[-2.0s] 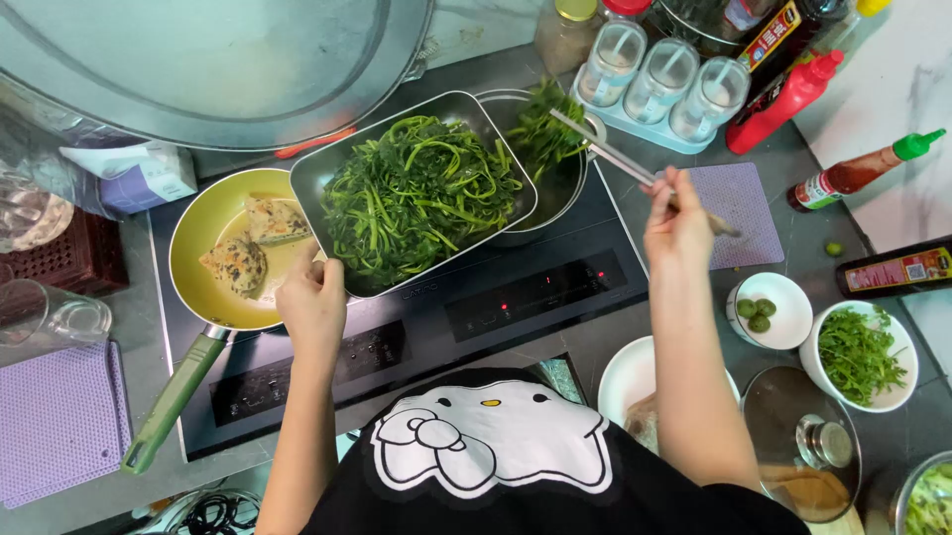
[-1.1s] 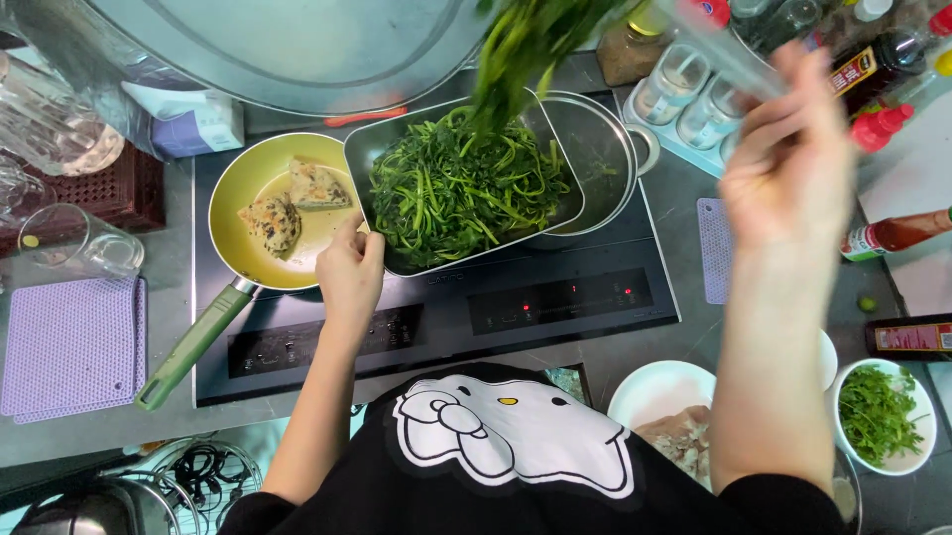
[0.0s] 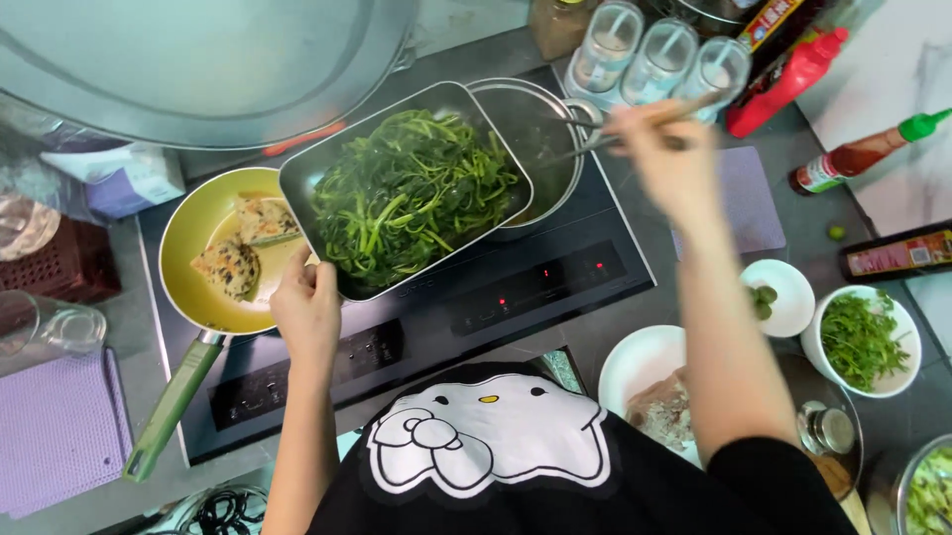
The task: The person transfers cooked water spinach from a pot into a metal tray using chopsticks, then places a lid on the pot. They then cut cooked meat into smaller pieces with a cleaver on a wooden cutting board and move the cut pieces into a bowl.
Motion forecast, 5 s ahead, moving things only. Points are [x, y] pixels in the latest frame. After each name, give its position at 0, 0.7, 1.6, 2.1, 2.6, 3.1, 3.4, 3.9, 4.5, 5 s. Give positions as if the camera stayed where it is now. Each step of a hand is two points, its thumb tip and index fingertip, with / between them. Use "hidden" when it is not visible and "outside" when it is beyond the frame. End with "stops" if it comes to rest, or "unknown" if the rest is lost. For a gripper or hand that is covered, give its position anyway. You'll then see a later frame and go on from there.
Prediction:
rectangular metal tray of greens: [406, 190] [403, 191] [418, 189] [425, 196] [415, 193] [408, 187] [405, 184] [402, 182] [408, 166] [432, 143]
long metal chopsticks with wooden handles: [625, 131] [598, 174] [723, 94] [592, 91] [476, 215] [637, 144] [559, 147] [605, 158] [655, 135] [562, 187]
clump of cooked water spinach: hidden hidden [560, 49] [384, 81] hidden hidden hidden hidden hidden hidden
left hand: [325, 264]/[314, 240] [324, 264]/[315, 241] [334, 259]/[323, 237] [338, 262]/[328, 241] [336, 263]/[325, 241] [327, 262]/[315, 236] [323, 259]/[318, 236] [319, 258]/[311, 238] [328, 244]/[317, 221] [343, 194]/[323, 171]
right hand: [624, 115]/[614, 123] [599, 150]/[596, 164] [798, 88]/[782, 95] [669, 70]/[651, 78] [488, 209]/[477, 197] [659, 126]/[645, 128] [545, 131]/[537, 142] [622, 151]/[612, 151] [692, 131]/[677, 132] [588, 212]/[577, 208]

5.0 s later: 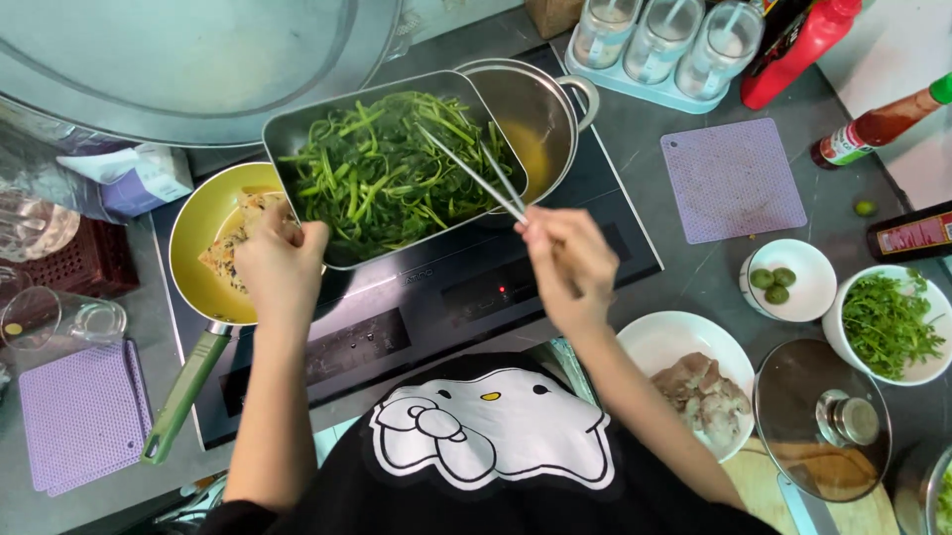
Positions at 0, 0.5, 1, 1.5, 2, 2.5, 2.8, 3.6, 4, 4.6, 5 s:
rectangular metal tray of greens: [394, 168] [401, 150] [407, 127] [405, 124] [401, 122] [395, 119] [399, 113] [404, 108] [406, 106] [392, 154] [417, 173]
long metal chopsticks with wooden handles: [509, 204] [534, 218] [541, 210] [541, 204] [535, 211] [527, 211] [524, 211] [525, 215] [526, 213] [526, 219] [578, 132]
left hand: [308, 224]/[289, 203] [309, 192]/[292, 172] [314, 150]/[289, 130] [304, 127]/[285, 93] [308, 102]/[286, 81] [309, 94]/[284, 77] [319, 84]/[294, 70] [324, 77]/[299, 60] [328, 72]/[302, 63] [292, 162]/[282, 138] [323, 221]/[317, 197]
right hand: [536, 227]/[527, 223] [540, 225]/[534, 216] [546, 214]/[544, 208] [542, 208]/[542, 204] [537, 212]/[535, 209] [527, 213]/[525, 210] [523, 214]/[522, 212] [522, 217]/[523, 215] [525, 218]/[522, 213] [528, 221]/[524, 215] [576, 96]/[571, 92]

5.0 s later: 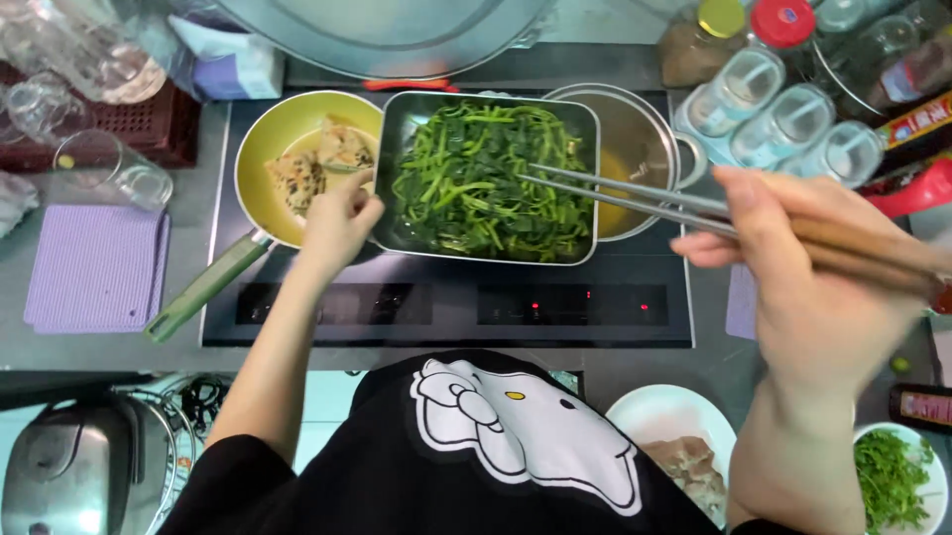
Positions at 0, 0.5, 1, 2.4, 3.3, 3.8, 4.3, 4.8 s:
rectangular metal tray of greens: [485, 177] [480, 175] [473, 188] [565, 205] [723, 294] [775, 270] [745, 296] [745, 296]
long metal chopsticks with wooden handles: [729, 220] [516, 142] [656, 204] [766, 177] [874, 268] outside [674, 276] [604, 252]
left hand: [376, 201]/[376, 173] [372, 209]/[368, 178] [363, 221]/[360, 195] [465, 235]/[462, 200] [680, 326]/[674, 292] [695, 307]/[682, 276] [549, 346]/[557, 313] [448, 318]/[445, 284]
right hand: [742, 183]/[735, 174] [520, 108]/[507, 121] [682, 168]/[659, 189] [723, 203]/[730, 205] [854, 285]/[861, 302] outside [714, 277]/[691, 270] [635, 247]/[615, 243]

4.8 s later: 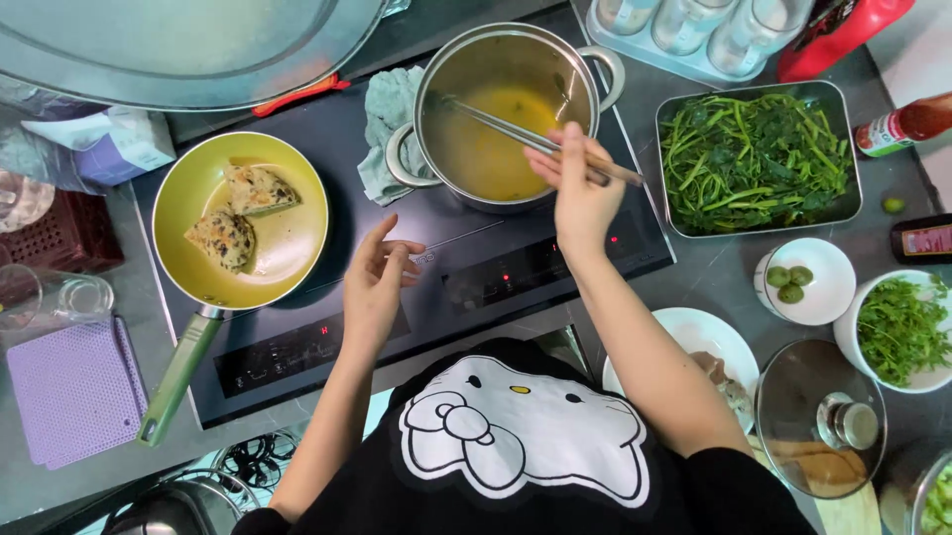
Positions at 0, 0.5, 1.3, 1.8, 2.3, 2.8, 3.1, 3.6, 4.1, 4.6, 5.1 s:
long metal chopsticks with wooden handles: [543, 144] [721, 202] [622, 178] [605, 60] [835, 192] [871, 370] [904, 433] [918, 448] [852, 272] [883, 272] [622, 231]
handful of small green fruits: [788, 282] [788, 282] [788, 282] [788, 282] [788, 282] [788, 282] [755, 288] [764, 264] [499, 102] [517, 132] [517, 132]
left hand: [403, 249]/[394, 216] [444, 245]/[449, 220] [508, 251]/[518, 229] [464, 260]/[473, 237] [500, 256]/[512, 237] [672, 294]/[686, 283] [745, 294]/[776, 279] [736, 273]/[771, 262] [485, 121]/[507, 88] [502, 80]/[481, 51] [647, 270]/[669, 258]
right hand: [572, 130]/[554, 131] [785, 223]/[760, 208] [608, 193]/[613, 182] [589, 58]/[595, 62] [829, 183]/[829, 187] [893, 368]/[880, 371] [930, 467]/[916, 448] outside/[932, 474] [902, 314]/[883, 296] [951, 342]/[926, 319] [599, 327]/[609, 305]

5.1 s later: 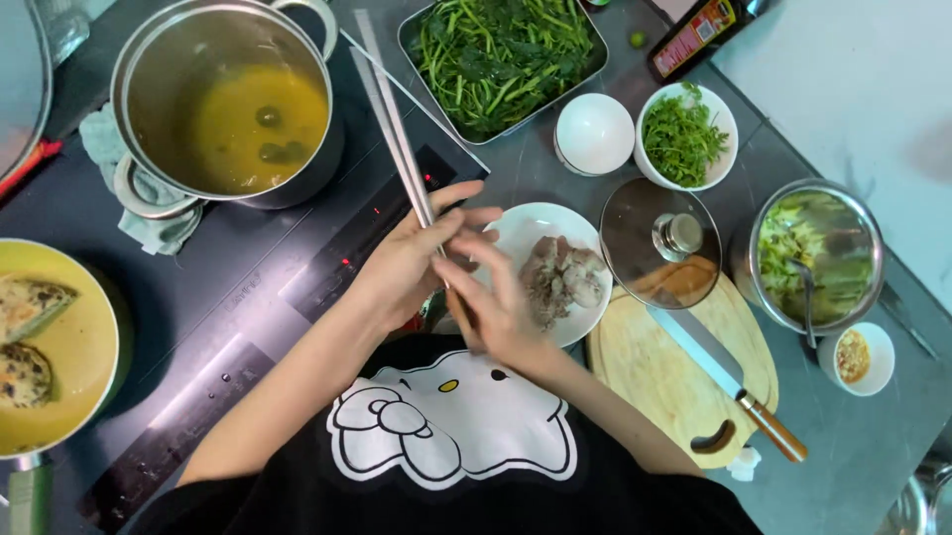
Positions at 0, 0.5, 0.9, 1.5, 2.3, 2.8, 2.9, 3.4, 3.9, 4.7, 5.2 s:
long metal chopsticks with wooden handles: [416, 186] [364, 197] [89, 262] [140, 292] [340, 91] [373, 42] [369, 33] [380, 12] [363, 22] [286, 65] [286, 65]
glass pot lid: [660, 244] [665, 237] [547, 207] [203, 117] [180, 124] stops
left hand: [455, 212]/[476, 186] [392, 230]/[416, 215] [124, 275]/[134, 246] [130, 310]/[139, 279] [217, 225]/[200, 185] [196, 260]/[206, 228] [194, 263]/[201, 229] [179, 269]/[187, 237] [167, 313]/[167, 281] [277, 275]/[286, 250] [419, 285]/[415, 279]
right hand: [452, 283]/[440, 263] [675, 220]/[706, 207] [553, 206]/[587, 153] [193, 115]/[164, 58] [329, 145]/[330, 153] [358, 77]/[361, 89] [358, 76]/[358, 83] [379, 71]/[364, 18] [379, 85]/[365, 19] [558, 219]/[577, 167] [635, 354]/[648, 344]

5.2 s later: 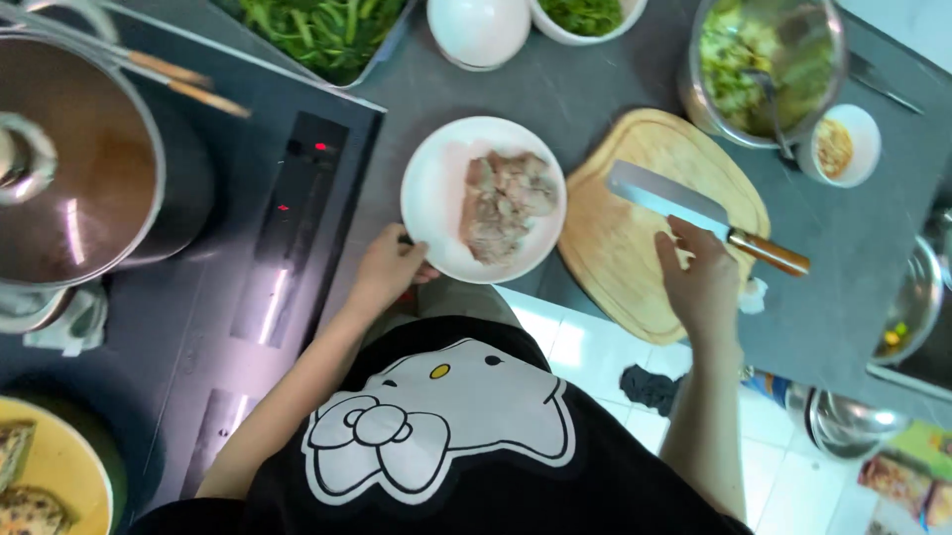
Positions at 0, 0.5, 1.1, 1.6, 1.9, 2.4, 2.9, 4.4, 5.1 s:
cleaver with wooden handle: [702, 217] [702, 217] [735, 262] [755, 265] [753, 269] [779, 273] [849, 277] [740, 263] [720, 288]
chunk of cooked meat: [506, 204] [506, 204] [506, 204] [534, 205] [542, 201] [615, 202] [706, 259] [719, 255] [711, 257]
left hand: [424, 243]/[418, 239] [423, 239]/[420, 234] [424, 204]/[408, 184] [503, 206]/[469, 170] [509, 208]/[476, 195] [574, 205]/[542, 184] [665, 273]/[640, 247] [653, 286]/[645, 260] [645, 285]/[636, 262]
right hand: [658, 239]/[669, 224] [506, 270]/[553, 216] [730, 318]/[746, 289] [726, 333]/[735, 310] [712, 337]/[713, 316] [724, 344]/[725, 321] [767, 355]/[771, 341] [679, 314]/[694, 312] [696, 358]/[710, 352]

